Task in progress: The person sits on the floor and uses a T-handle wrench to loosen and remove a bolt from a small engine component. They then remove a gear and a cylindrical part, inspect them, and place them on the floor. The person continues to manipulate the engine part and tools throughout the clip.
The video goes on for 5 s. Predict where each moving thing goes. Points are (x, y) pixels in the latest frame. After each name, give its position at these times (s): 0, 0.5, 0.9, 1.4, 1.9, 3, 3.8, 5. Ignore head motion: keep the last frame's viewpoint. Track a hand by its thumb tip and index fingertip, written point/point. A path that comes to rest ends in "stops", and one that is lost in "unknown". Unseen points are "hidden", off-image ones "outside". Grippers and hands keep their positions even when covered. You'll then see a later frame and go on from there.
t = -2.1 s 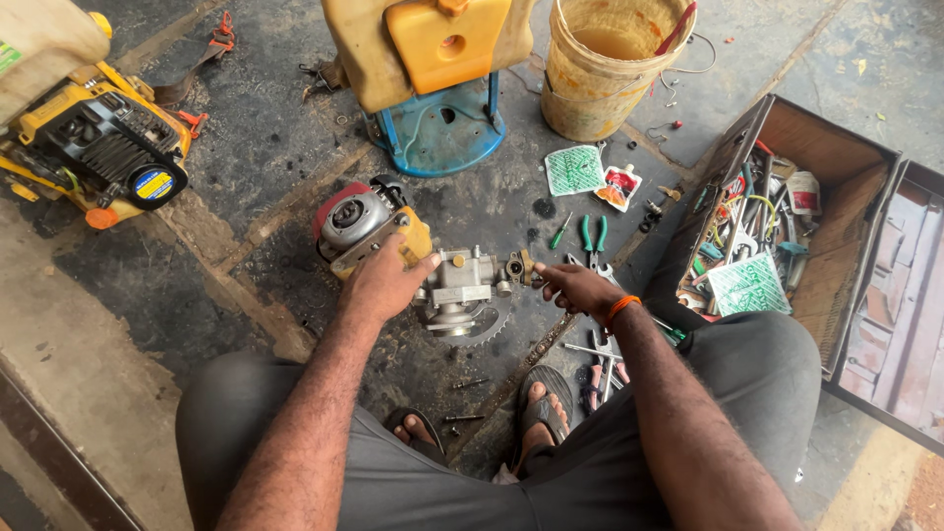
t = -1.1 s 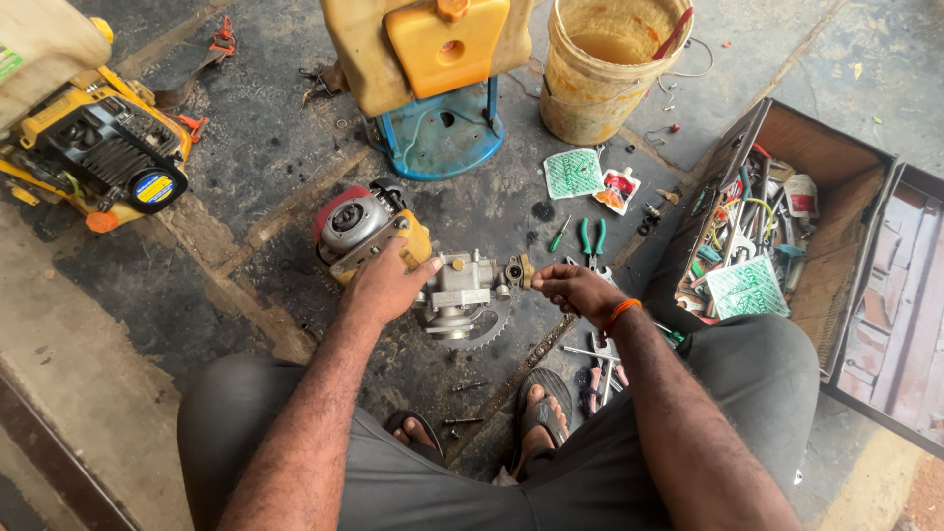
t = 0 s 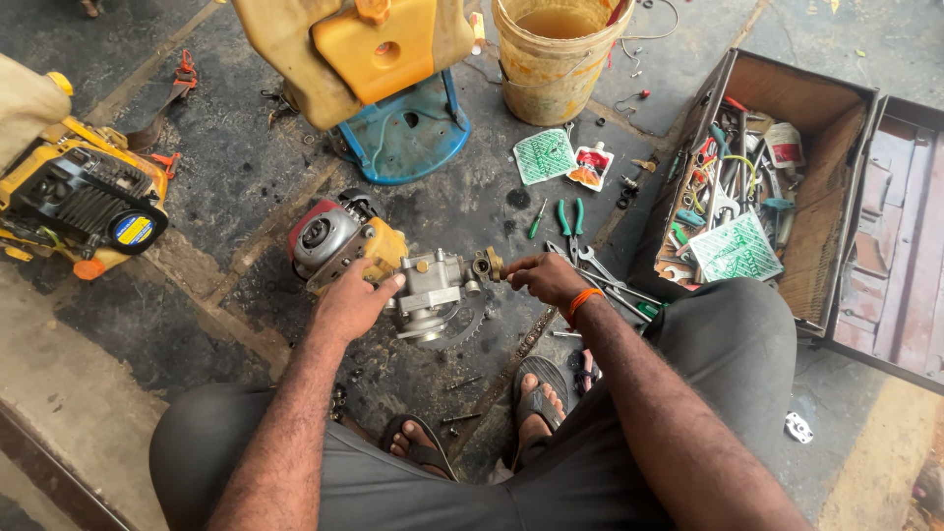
long steel bolt: (501, 280) (510, 277) (525, 242) (513, 269) (488, 269) hidden hidden hidden
left hand: (399, 280)/(367, 260) (401, 279)/(366, 259) (399, 277)/(364, 258) (401, 267)/(366, 252) (389, 267)/(356, 249) (399, 253)/(365, 236) (407, 260)/(372, 239) (415, 295)/(441, 316)
right hand: (508, 281)/(496, 274) (517, 264)/(506, 268) (538, 209)/(518, 234) (524, 203)/(491, 238) (494, 212)/(466, 241) (407, 371)/(394, 356) (430, 400)/(427, 396) (481, 232)/(492, 260)

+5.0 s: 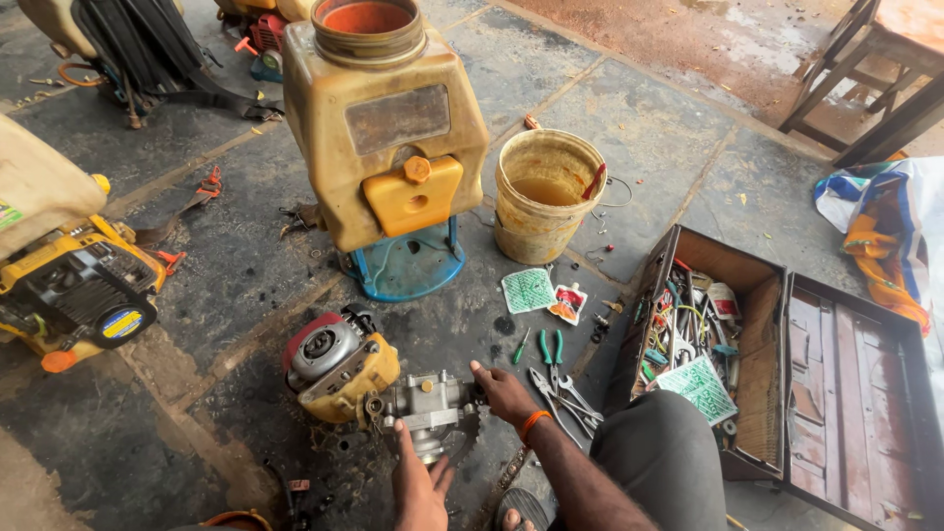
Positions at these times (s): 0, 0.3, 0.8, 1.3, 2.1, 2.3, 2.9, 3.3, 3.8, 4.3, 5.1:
silver metal pump body: (428, 410) (431, 409) (422, 408) (411, 409) (415, 412) (428, 412) (431, 408) (426, 413) (382, 398) (394, 399) (390, 401)
black hose with brass fittings: (484, 392) (486, 394) (484, 394) (478, 395) (501, 341) (500, 348) (471, 353) stops
metal cylinder part with round cap: (468, 398) (469, 400) (464, 404) (452, 408) (460, 408) (475, 410) (478, 412) (477, 426) (495, 438) (485, 499) (478, 467)
metal cylinder part with round cap: (379, 410) (381, 407) (378, 401) (373, 401) (365, 402) (380, 398) (389, 392) (383, 392) (333, 396) (344, 394) (345, 403)
left hand: (394, 417)/(414, 442) (387, 414)/(415, 429) (375, 418)/(411, 426) (348, 416)/(389, 424) (355, 425)/(391, 432) (371, 420)/(403, 430) (378, 413)/(411, 423) (365, 415)/(401, 429) (327, 423)/(371, 417) (336, 422)/(380, 418) (340, 428)/(383, 423)
right hand: (466, 357)/(472, 384) (473, 361)/(478, 380) (471, 395)/(467, 390) (477, 403)/(463, 389) (532, 349)/(514, 357) (515, 357)/(499, 365) (464, 410)/(472, 424) (469, 403)/(471, 429) (492, 428)/(487, 439) (479, 511)/(471, 501) (487, 475)/(460, 460)

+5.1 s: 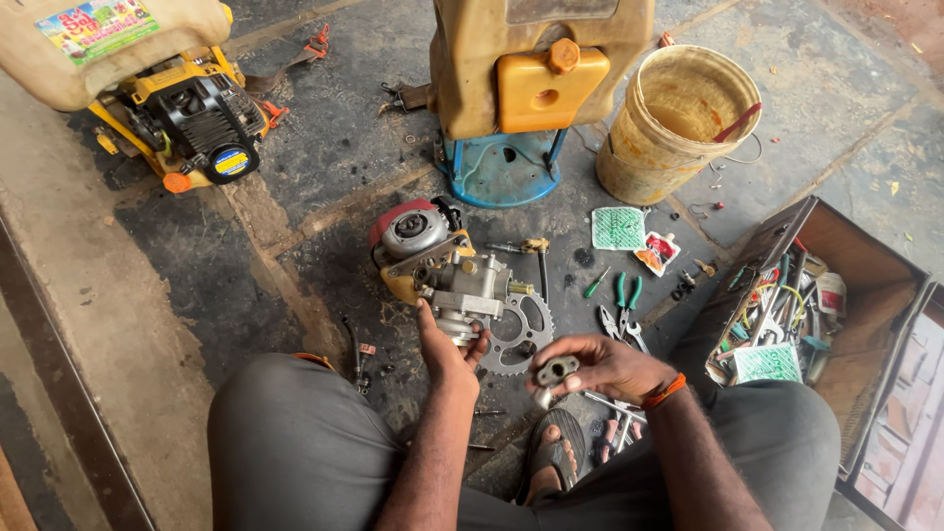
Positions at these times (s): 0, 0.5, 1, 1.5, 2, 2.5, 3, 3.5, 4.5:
silver metal pump body: (469, 292) (474, 298) (482, 304) (484, 302) (493, 303) (500, 313) (504, 314) (502, 314) (486, 314)
metal cylinder part with round cap: (553, 376) (538, 382) (528, 386) (520, 389) (531, 398) stops
metal cylinder part with round cap: (425, 282) (431, 287) (440, 291) (441, 288) (448, 281) (457, 284) (462, 282) (458, 284) (452, 286)
left hand: (417, 303)/(455, 311) (426, 305)/(458, 314) (432, 307)/(464, 319) (434, 305)/(468, 316) (442, 299)/(461, 312) (455, 303)/(461, 326) (460, 306)/(459, 330) (458, 305)/(449, 331) (447, 286)/(465, 297)
right hand: (563, 386)/(534, 365) (534, 417)/(535, 410) (513, 401)/(514, 400) (500, 428)/(498, 425) (577, 346)/(570, 306) (552, 356)/(550, 321) (554, 361)/(546, 340) (588, 329)/(587, 325) (768, 284)/(780, 276)

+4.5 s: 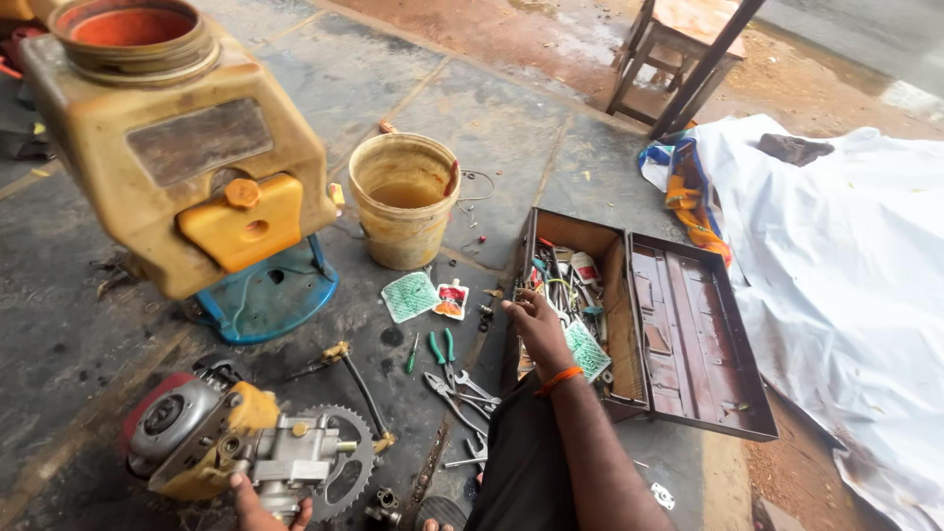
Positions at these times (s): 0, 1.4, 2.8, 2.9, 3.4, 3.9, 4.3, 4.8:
silver metal pump body: (292, 459) (286, 477) (320, 509) (322, 511) (287, 510) (305, 517) (315, 508) (303, 517)
metal cylinder part with round cap: (236, 454) hidden (359, 491) (357, 487) (405, 419) (400, 419) (388, 426) (375, 429)
left hand: (225, 459)/(263, 453) (225, 502)/(253, 496) (348, 518)/(308, 471) (348, 528)/(311, 473) (314, 523)/(276, 476) (294, 495)/(262, 473) (298, 487)/(255, 467) (290, 500)/(248, 475)
right hand: (504, 301)/(516, 286) (568, 507)/(579, 515) (361, 514)/(346, 485) (360, 514)/(346, 488) (393, 451)/(400, 433) (386, 449)/(388, 430) (369, 445)/(376, 430) (367, 454)/(362, 404)

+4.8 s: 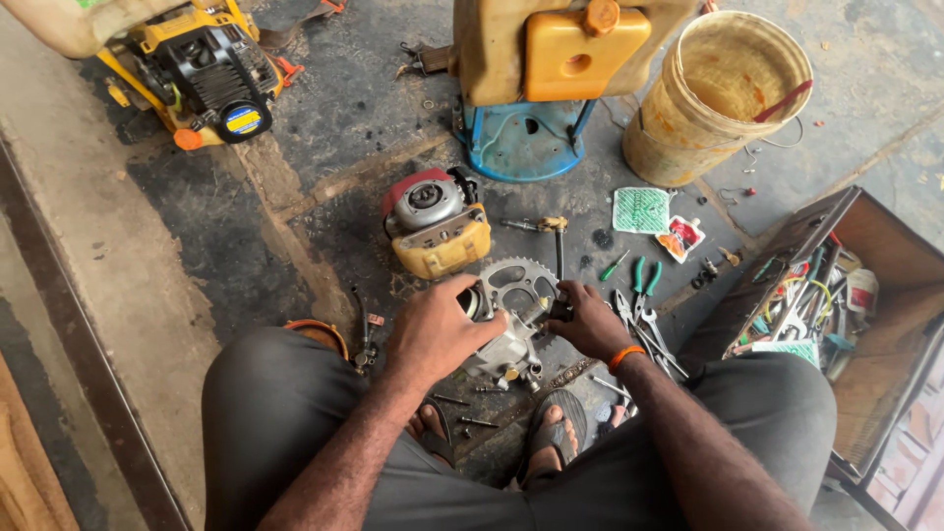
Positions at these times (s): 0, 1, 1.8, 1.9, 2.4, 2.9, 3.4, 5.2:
silver metal pump body: (501, 342) (499, 342) (499, 342) (499, 344) (492, 333) (473, 341) (479, 338) hidden
left hand: (503, 322)/(473, 280) (505, 323)/(478, 285) (505, 321)/(468, 282) (504, 319)/(467, 282) (495, 313)/(471, 287) (482, 316)/(462, 286) (488, 316)/(462, 291) (507, 302)/(484, 280)
right hand: (545, 325)/(560, 281) (569, 322)/(546, 289) (563, 328)/(537, 301) (563, 326)/(537, 301) (596, 292)/(612, 275) (880, 275)/(870, 295) (891, 281)/(876, 299) (756, 258)/(785, 244)

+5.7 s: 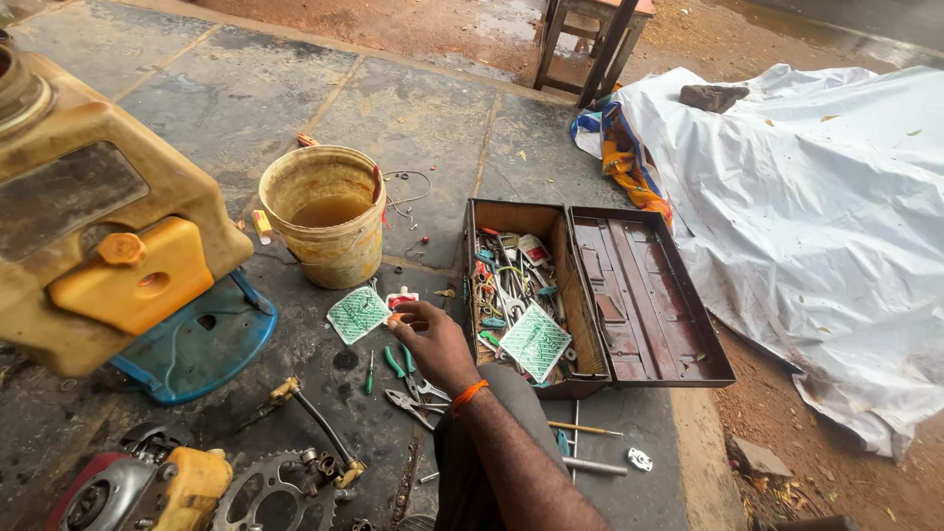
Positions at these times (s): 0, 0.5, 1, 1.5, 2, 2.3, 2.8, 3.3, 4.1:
dirty crumpled rag: hidden hidden hidden (554, 508) (546, 512) (540, 494) (557, 450) (546, 502) (527, 385)
right hand: (390, 325)/(399, 311) (395, 318)/(401, 307) (426, 286)/(412, 290) (542, 403)/(546, 401) (544, 519)/(541, 515) (533, 513)/(553, 468) (549, 389)/(541, 404) (552, 435)/(546, 442) (552, 354)/(535, 350)

